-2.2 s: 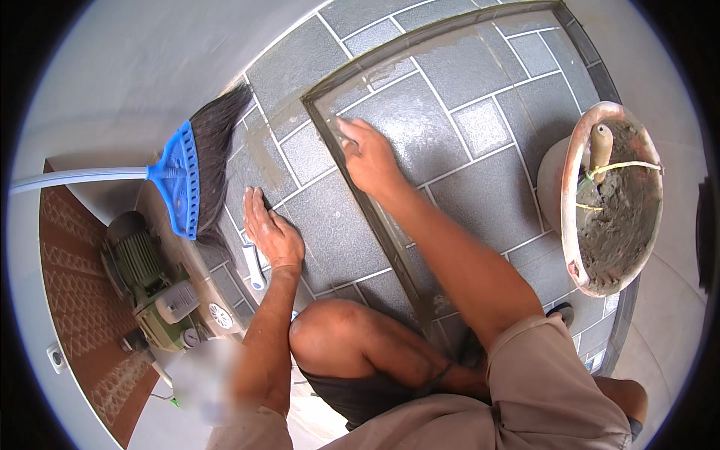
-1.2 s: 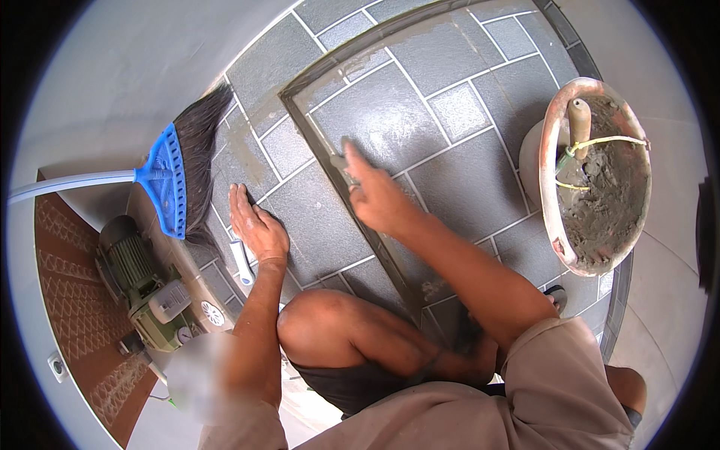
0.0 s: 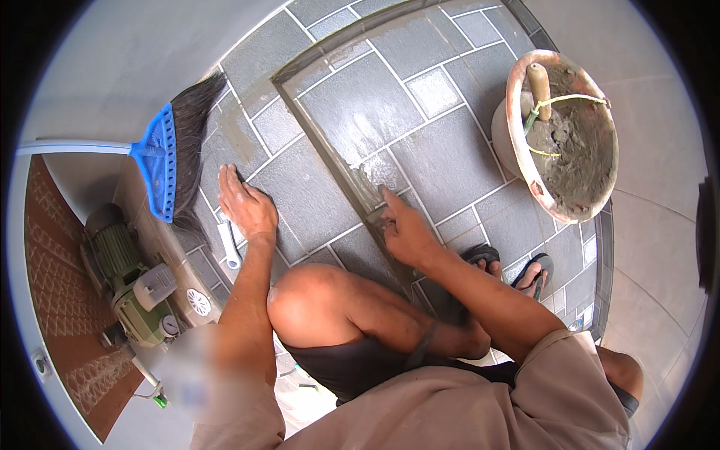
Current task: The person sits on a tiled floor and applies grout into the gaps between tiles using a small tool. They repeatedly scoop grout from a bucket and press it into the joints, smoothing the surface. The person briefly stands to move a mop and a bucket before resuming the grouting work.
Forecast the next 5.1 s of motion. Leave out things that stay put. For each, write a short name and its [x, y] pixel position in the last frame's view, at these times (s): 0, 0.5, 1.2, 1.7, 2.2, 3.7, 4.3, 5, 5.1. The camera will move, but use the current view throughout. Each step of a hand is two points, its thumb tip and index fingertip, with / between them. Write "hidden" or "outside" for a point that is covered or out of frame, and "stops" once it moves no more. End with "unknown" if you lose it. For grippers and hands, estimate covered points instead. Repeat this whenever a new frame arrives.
left hand: [245, 186]/[231, 165] [248, 183]/[233, 162] [253, 183]/[237, 164] [243, 160]/[232, 145] [305, 192]/[306, 192] [372, 93]/[373, 76] [430, 123]/[437, 104] [453, 134]/[476, 105] [453, 134]/[477, 104]
right hand: [392, 220]/[381, 183] [375, 205]/[366, 162] [395, 219]/[393, 205] [632, 202]/[632, 175] [693, 301]/[687, 259] [667, 356]/[674, 343] [633, 334]/[642, 321] [632, 360]/[638, 349] [631, 359]/[638, 348]

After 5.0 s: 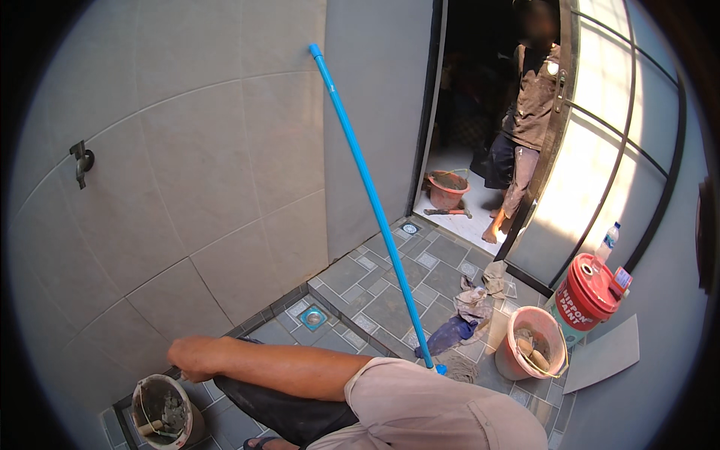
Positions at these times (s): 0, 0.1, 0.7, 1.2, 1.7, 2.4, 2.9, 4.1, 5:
right hand: [189, 376]/[187, 369] [190, 376]/[188, 369] [190, 374]/[188, 367] [190, 373]/[187, 364] [189, 376]/[186, 367] [201, 321]/[203, 319] [203, 318]/[206, 316] [167, 387]/[160, 390] [120, 374]/[117, 381]

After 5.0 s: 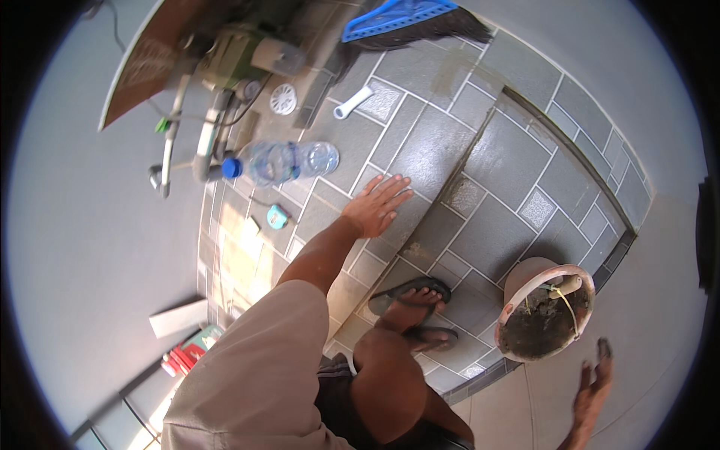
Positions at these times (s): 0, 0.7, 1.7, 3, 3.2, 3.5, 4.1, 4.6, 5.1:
blue and beige rag: [286, 386] [286, 386] [286, 386] [283, 402] [264, 432] [247, 427] [228, 442] [208, 430] [188, 434]
left hand: [391, 213]/[409, 190] [288, 405]/[285, 403] outside [264, 436]/[279, 433] [249, 429]/[265, 420] [260, 428]/[260, 421] [249, 437]/[253, 429] [211, 432]/[216, 426] [202, 430]/[205, 424]
right hand: [587, 366]/[601, 343] outside/[541, 442] [228, 320]/[217, 281] [280, 399]/[282, 394] [256, 423]/[265, 418] [256, 432]/[266, 429] outside/[215, 446] [212, 430]/[223, 435] [177, 437]/[183, 437]

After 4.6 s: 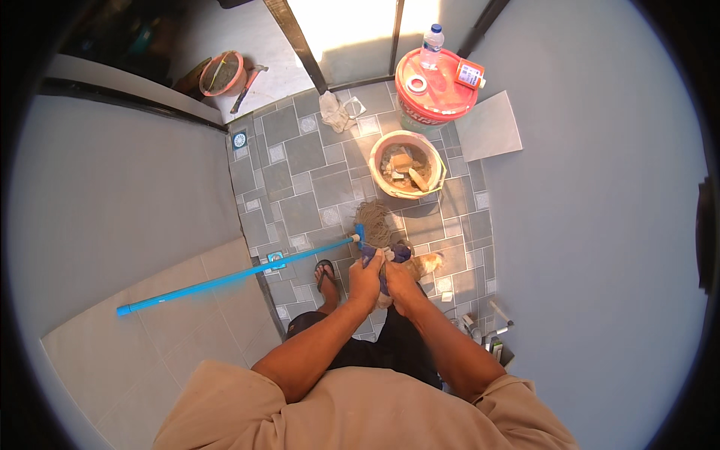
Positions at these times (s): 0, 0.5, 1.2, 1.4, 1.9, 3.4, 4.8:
blue and beige rag: [388, 264] [408, 285] [382, 261] [390, 210] [399, 158] [362, 140] [342, 159]
left hand: [381, 253]/[384, 258] [395, 279]/[397, 288] [330, 369]/[343, 353] [339, 414]/[345, 409] [415, 412]/[420, 406] [435, 428]/[440, 424] [467, 294]/[471, 293]
right hand: [384, 260]/[371, 269] [415, 306]/[408, 300] [389, 311]/[379, 281] [410, 266]/[410, 232] [386, 184]/[395, 164] [354, 160]/[357, 146] [419, 247]/[420, 242]

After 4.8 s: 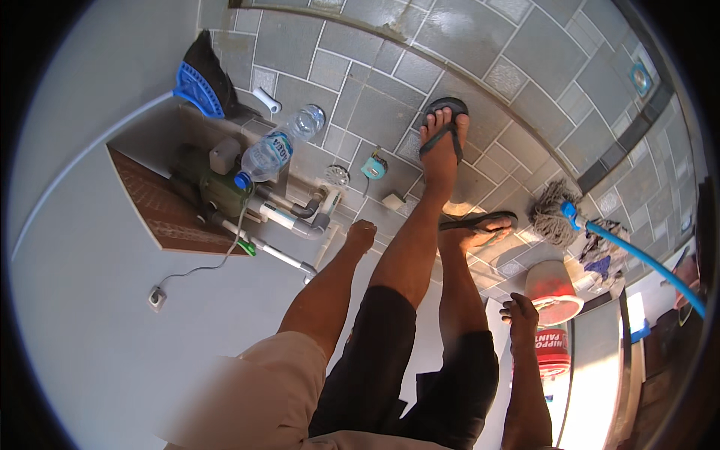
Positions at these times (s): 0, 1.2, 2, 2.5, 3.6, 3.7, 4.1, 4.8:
small pale green grout scraper: [393, 201] [535, 38] outside outside [405, 30] [411, 29] [406, 29] [409, 43]
left hand: [379, 232]/[373, 226] [389, 119]/[406, 102] [543, 175]/[542, 167] [546, 167]/[547, 165] [552, 115]/[553, 107] [553, 115]/[553, 104] [559, 117]/[557, 106] [579, 119]/[578, 106]
right hand: [512, 301]/[510, 293] outside outside outside [388, 43]/[370, 44] [397, 46]/[378, 50] [387, 51]/[374, 52] [381, 65]/[369, 66]

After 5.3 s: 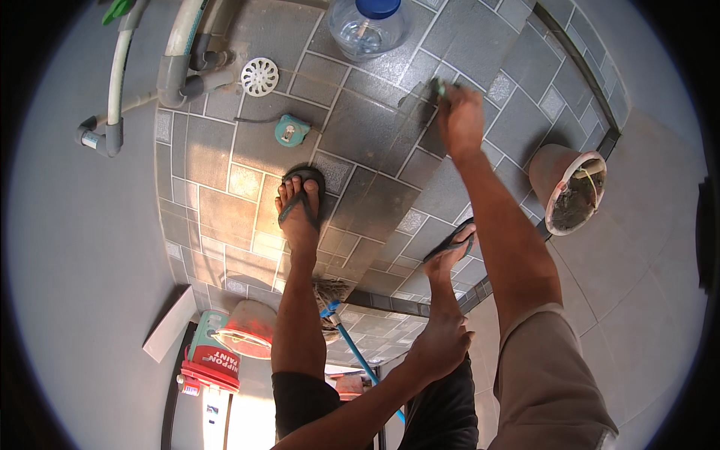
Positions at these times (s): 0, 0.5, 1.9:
small pale green grout scraper: [441, 90] [429, 128] [453, 78]
right hand: [440, 110]/[435, 93] [432, 139]/[432, 124] [446, 92]/[446, 85]

